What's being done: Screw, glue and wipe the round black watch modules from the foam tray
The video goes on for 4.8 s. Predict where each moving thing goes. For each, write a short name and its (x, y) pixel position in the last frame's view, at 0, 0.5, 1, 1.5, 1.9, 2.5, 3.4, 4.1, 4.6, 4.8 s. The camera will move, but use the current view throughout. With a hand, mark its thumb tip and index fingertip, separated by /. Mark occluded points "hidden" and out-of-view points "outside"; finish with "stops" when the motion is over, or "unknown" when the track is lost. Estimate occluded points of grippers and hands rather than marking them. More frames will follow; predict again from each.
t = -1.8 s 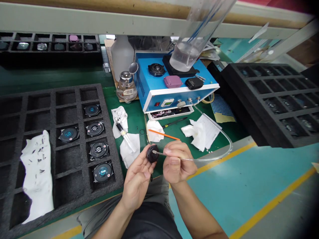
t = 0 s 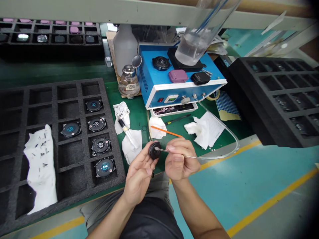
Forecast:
round black watch module: (155, 150) (154, 150) (155, 150) (155, 150) (154, 150) (155, 154) (124, 156) (113, 151) (112, 155) (111, 156)
clear air tube with nozzle: (227, 156) (227, 156) (228, 155) (229, 155) (229, 155) (238, 169) (212, 146) (195, 140) stops
glue syringe with black tip: (128, 133) (128, 133) (128, 133) (128, 133) (128, 133) (128, 133) (128, 133) (128, 133) (134, 135) (131, 124)
left hand: (153, 168)/(152, 143) (153, 168)/(152, 143) (152, 167)/(152, 143) (153, 167)/(152, 143) (152, 167)/(152, 143) (161, 156)/(154, 146) (128, 156)/(120, 142) (116, 152)/(108, 143) (113, 155)/(110, 145) (112, 157)/(111, 148)
right hand: (177, 156)/(168, 151) (178, 156)/(168, 150) (177, 155)/(167, 151) (177, 156)/(167, 150) (177, 155)/(167, 150) (184, 172)/(173, 164) (177, 141)/(173, 131) (136, 147)/(134, 137) (146, 141)/(138, 135) (136, 122)/(132, 120)

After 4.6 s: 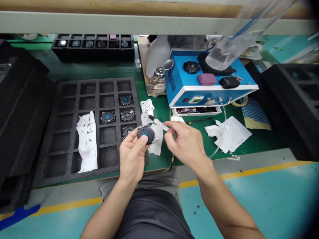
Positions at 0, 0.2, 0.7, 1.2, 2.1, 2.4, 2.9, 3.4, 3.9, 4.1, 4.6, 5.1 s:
round black watch module: (146, 135) (145, 136) (145, 137) (148, 134) (147, 133) (147, 133) (149, 136) (154, 138) (158, 140) stops
glue syringe with black tip: (161, 125) (161, 114) (155, 102) (170, 100) (181, 101) (182, 101) (178, 102) (198, 114) (194, 120) (192, 120) (193, 122) (190, 123)
left hand: (148, 135)/(143, 128) (147, 136)/(144, 130) (147, 136)/(145, 132) (130, 131)/(143, 130) (125, 130)/(146, 127) (125, 129)/(146, 128) (154, 139)/(147, 130) (160, 140)/(154, 133) (165, 143)/(158, 133) stops
right hand: (171, 131)/(163, 125) (166, 113)/(162, 111) (154, 97)/(149, 95) (182, 94)/(171, 89) (199, 92)/(182, 88) (199, 92)/(184, 90) (201, 90)/(195, 85) (251, 92)/(217, 124) (249, 93)/(215, 125) (237, 98)/(215, 126) (222, 100)/(216, 127) (221, 103)/(214, 128)

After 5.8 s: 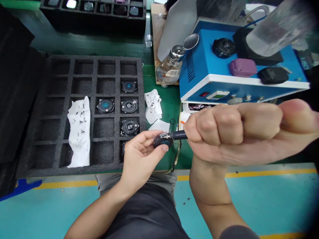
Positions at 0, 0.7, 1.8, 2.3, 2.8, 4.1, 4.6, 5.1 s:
round black watch module: (163, 141) (162, 141) (160, 139) (156, 136) (143, 129) (182, 141) (185, 140) (184, 140)
clear air tube with nozzle: (235, 140) (235, 140) (235, 140) (235, 140) (235, 140) (302, 186) (292, 177) (290, 176)
glue syringe with black tip: (230, 127) (237, 125) (242, 125) (258, 113) (163, 113) (159, 114) stops
left hand: (170, 145)/(164, 133) (169, 144)/(162, 133) (166, 141)/(158, 131) (161, 137)/(153, 128) (124, 129)/(136, 124) (183, 156)/(179, 132) stops
right hand: (316, 105)/(254, 138) outside/(256, 138) unknown

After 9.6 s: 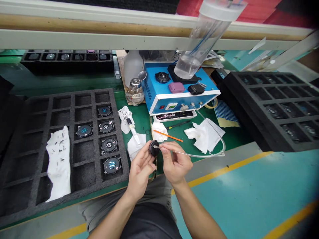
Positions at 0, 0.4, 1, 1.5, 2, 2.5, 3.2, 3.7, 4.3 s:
left hand: (156, 163)/(151, 142) (156, 164)/(151, 142) (156, 164)/(151, 142) (156, 164)/(151, 142) (156, 164)/(151, 142) (156, 163)/(151, 142) (157, 163)/(152, 141) (156, 164)/(151, 141) (161, 155)/(152, 141)

